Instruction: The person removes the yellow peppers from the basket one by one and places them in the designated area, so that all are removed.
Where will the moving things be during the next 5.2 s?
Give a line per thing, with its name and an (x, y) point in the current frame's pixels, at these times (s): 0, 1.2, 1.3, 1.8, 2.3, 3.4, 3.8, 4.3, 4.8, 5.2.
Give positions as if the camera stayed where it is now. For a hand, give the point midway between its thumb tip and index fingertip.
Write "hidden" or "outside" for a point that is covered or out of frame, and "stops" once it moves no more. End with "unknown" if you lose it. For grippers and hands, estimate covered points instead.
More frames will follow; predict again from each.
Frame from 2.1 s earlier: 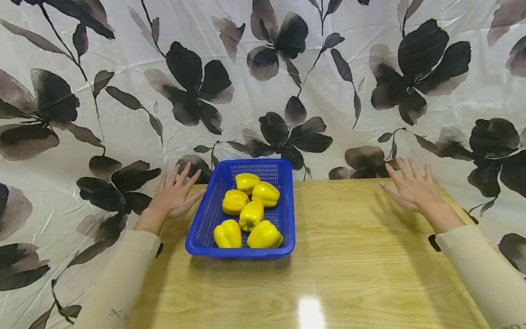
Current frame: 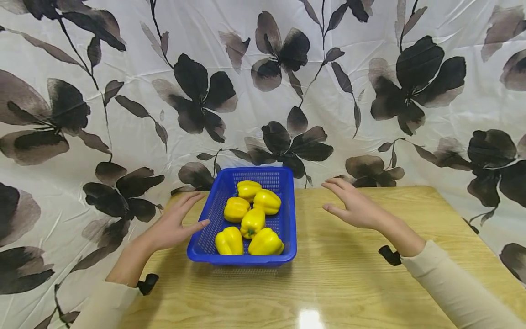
yellow bell pepper: (267, 202) (267, 202) (267, 202) (267, 202) (263, 200) (261, 203) (261, 203) (261, 201) (256, 193) (259, 182)
left hand: (200, 207) (206, 230) stops
right hand: (313, 194) (270, 198) (269, 199) (260, 198) (254, 198) (254, 202) (253, 203) (255, 198) (252, 190) (257, 179)

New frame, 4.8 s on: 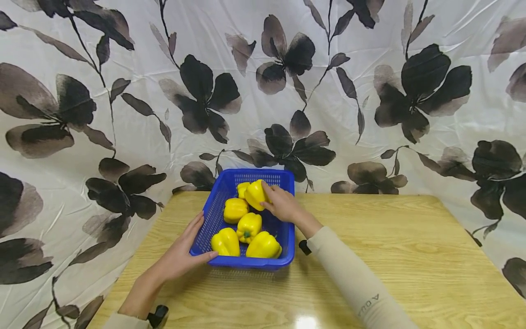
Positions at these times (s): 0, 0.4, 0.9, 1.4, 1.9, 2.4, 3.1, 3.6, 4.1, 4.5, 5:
yellow bell pepper: (256, 195) (260, 184) (272, 182) (292, 185) (311, 193) (318, 202) (319, 202) stops
right hand: (253, 192) (258, 181) (271, 180) (293, 182) (310, 191) (317, 199) (317, 198) (317, 198) (319, 202) (320, 204) (325, 204)

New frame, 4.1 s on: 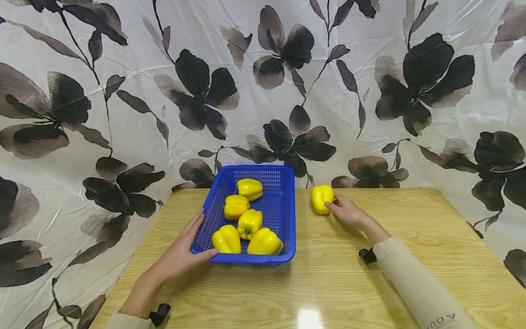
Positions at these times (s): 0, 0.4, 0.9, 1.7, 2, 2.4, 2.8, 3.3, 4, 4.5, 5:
yellow bell pepper: (265, 242) (265, 242) (265, 242) (265, 242) (265, 242) (265, 242) (265, 242) (265, 242) (260, 242) (255, 236) (259, 221)
right hand: (319, 198) (321, 200) (326, 200) (312, 206) (303, 211) (283, 218) (268, 229) (258, 238) (254, 238) (250, 232) (258, 217)

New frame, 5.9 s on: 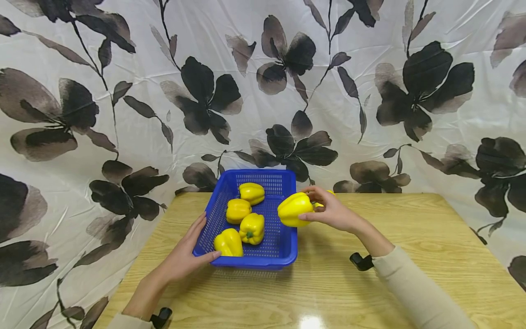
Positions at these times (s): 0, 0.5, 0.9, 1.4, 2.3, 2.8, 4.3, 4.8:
yellow bell pepper: (296, 209) (313, 207) (332, 208) (352, 209) (358, 208) (355, 204) stops
right hand: (292, 204) (309, 200) (328, 200) (346, 200) (350, 198) (348, 195) (354, 191) (333, 196)

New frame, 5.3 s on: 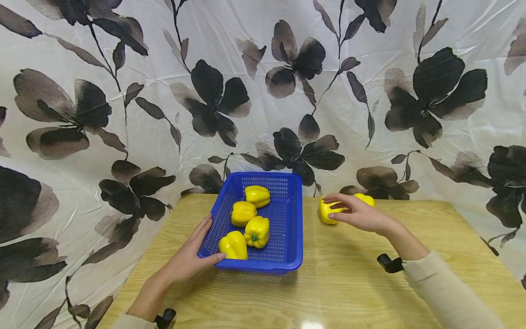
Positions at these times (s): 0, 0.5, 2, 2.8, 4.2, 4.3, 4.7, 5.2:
yellow bell pepper: (257, 232) (257, 232) (257, 234) (260, 233) (283, 209) (285, 209) (299, 208) (322, 212)
right hand: (317, 208) (288, 215) (249, 229) (252, 228) (278, 201) (281, 200) (294, 198) (317, 205)

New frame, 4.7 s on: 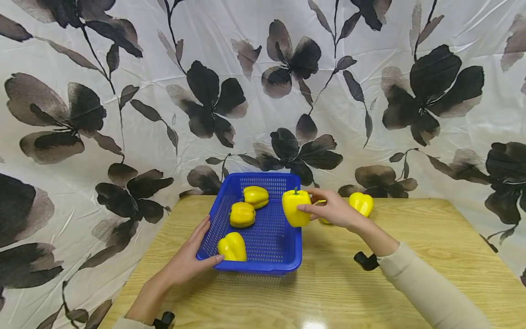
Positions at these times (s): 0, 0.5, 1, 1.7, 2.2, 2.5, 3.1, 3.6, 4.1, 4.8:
yellow bell pepper: (297, 208) (320, 212) (345, 210) (372, 208) (387, 207) (393, 210) stops
right hand: (292, 198) (315, 205) (340, 201) (369, 197) (384, 198) (388, 202) (387, 201) (388, 201) (393, 197) (369, 195)

